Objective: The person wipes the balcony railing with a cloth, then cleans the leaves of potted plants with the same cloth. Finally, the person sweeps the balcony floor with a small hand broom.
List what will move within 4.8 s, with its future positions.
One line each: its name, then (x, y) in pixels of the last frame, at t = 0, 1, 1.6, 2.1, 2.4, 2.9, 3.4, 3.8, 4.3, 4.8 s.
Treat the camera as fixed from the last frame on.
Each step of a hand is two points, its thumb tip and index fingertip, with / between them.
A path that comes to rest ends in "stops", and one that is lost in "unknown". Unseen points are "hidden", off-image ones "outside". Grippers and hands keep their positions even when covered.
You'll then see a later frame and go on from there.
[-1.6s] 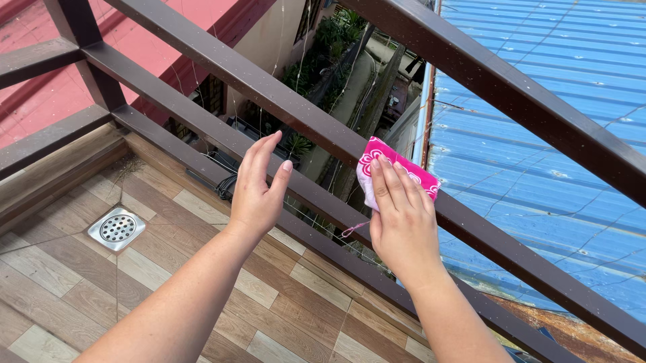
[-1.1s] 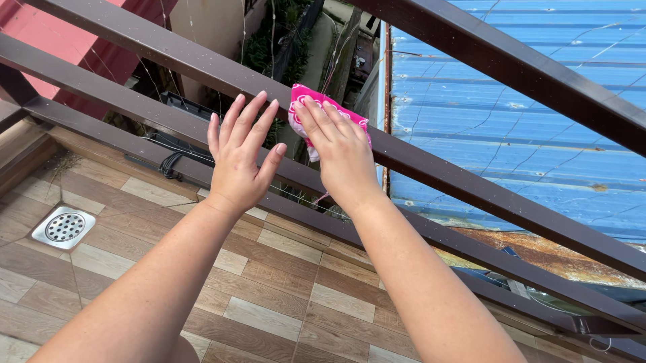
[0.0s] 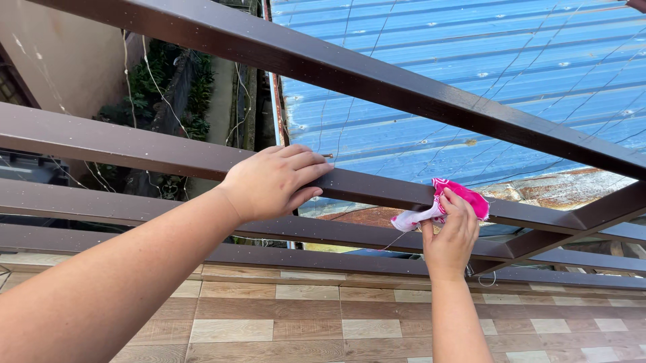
pink and white floral cloth: (446, 203) (539, 214) (569, 237) (471, 251) (497, 253) (399, 242) (263, 230) (141, 216) outside outside
left hand: (321, 193)/(331, 166) (322, 192)/(335, 170) (321, 191)/(336, 170) (325, 191)/(339, 173) (323, 189)/(336, 173) (314, 197)/(327, 176) (134, 252)/(150, 228) outside outside outside
right hand: (420, 211)/(440, 196) (520, 220)/(525, 204) (566, 251)/(585, 230) (462, 254)/(468, 238) (490, 246)/(503, 239) (386, 254)/(390, 230) (267, 244)/(239, 220) (147, 233)/(107, 205) outside outside

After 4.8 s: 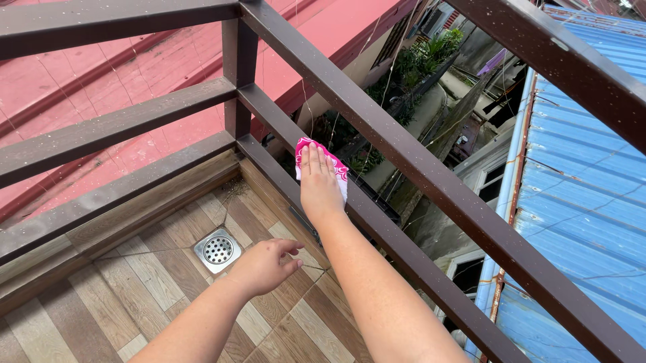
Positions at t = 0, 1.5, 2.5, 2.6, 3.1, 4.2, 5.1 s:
pink and white floral cloth: (321, 167) (298, 203) (327, 227) (340, 238) (423, 328) outside outside
left hand: (300, 264)/(302, 248) (258, 276)/(257, 249) (322, 299)/(324, 273) (327, 302)/(329, 276) (380, 338)/(382, 306) outside outside
right hand: (310, 177)/(308, 147) (293, 211)/(292, 184) (334, 238)/(335, 214) (344, 253)/(346, 227) (426, 349)/(421, 313) outside outside

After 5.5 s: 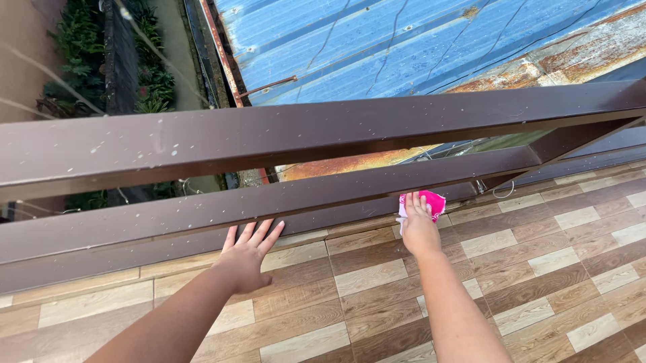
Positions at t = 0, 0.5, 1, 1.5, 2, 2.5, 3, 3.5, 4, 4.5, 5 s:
pink and white floral cloth: (422, 207) (304, 221) outside outside hidden hidden hidden hidden hidden hidden hidden
left hand: (276, 282)/(280, 221) (158, 299)/(154, 254) outside outside unknown
right hand: (409, 217)/(411, 193) (296, 241)/(287, 212) outside outside unknown

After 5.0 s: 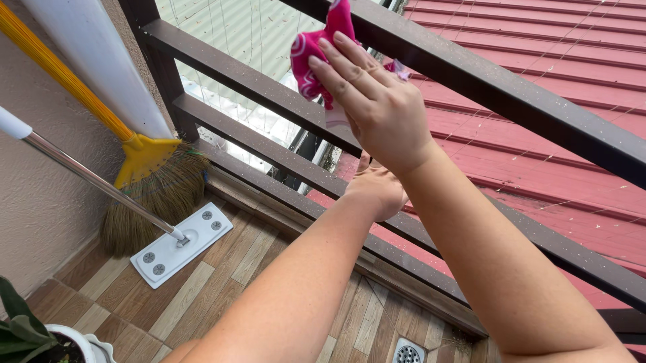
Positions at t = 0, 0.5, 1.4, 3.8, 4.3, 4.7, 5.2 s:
pink and white floral cloth: (325, 58) (544, 223) (510, 225) (442, 254) (520, 324) (434, 280) (294, 201)
left hand: (410, 187)/(412, 161) (414, 191)/(418, 156) (416, 187)/(422, 156) (207, 110)/(190, 79) (329, 211)/(334, 174) (321, 218)/(320, 175) (323, 211)/(323, 177)
right hand: (345, 86)/(319, 61) (562, 227)/(550, 221) (476, 231)/(477, 209) (441, 267)/(440, 243) (520, 329)/(530, 325) (416, 278)/(427, 267) (279, 204)/(276, 185)

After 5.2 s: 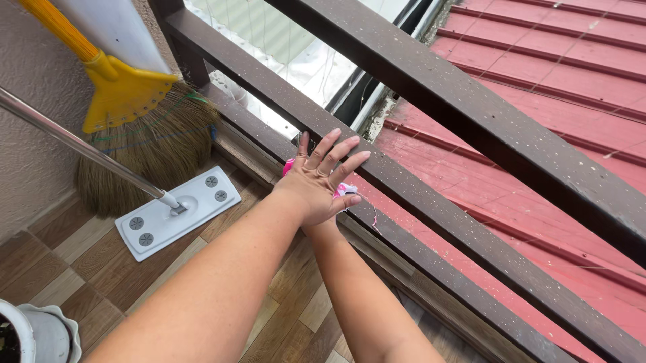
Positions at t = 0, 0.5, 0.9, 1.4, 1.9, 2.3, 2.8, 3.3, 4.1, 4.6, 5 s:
pink and white floral cloth: (319, 179) (341, 185) (436, 272) outside hidden hidden hidden hidden hidden hidden hidden
left hand: (358, 202)/(365, 153) (355, 200)/(364, 154) (341, 206)/(365, 151) (457, 301)/(420, 279) unknown
right hand: (299, 181)/(299, 156) (308, 197)/(303, 169) (438, 288)/(415, 260) outside/(509, 328) unknown

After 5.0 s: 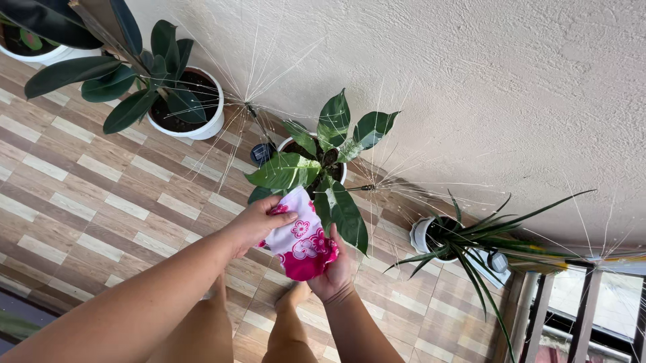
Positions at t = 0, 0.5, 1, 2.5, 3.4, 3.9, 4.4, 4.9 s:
pink and white floral cloth: (301, 237) (294, 232) (315, 211) (305, 180) (306, 180) (257, 174) (292, 172) (233, 181)
left hand: (296, 217)/(298, 209) (256, 213)/(254, 212) (243, 170)/(252, 171) (265, 169)/(285, 174) (264, 159)/(282, 160) (257, 152)/(278, 153) (259, 158)/(277, 162) (274, 163)/(284, 168)
right hand: (337, 221)/(299, 217) (317, 231)/(305, 216) (331, 213)/(324, 203) (317, 179)/(314, 170) (317, 176)/(312, 171) (250, 182)/(253, 166) (297, 167)/(295, 162) (234, 191)/(230, 182)

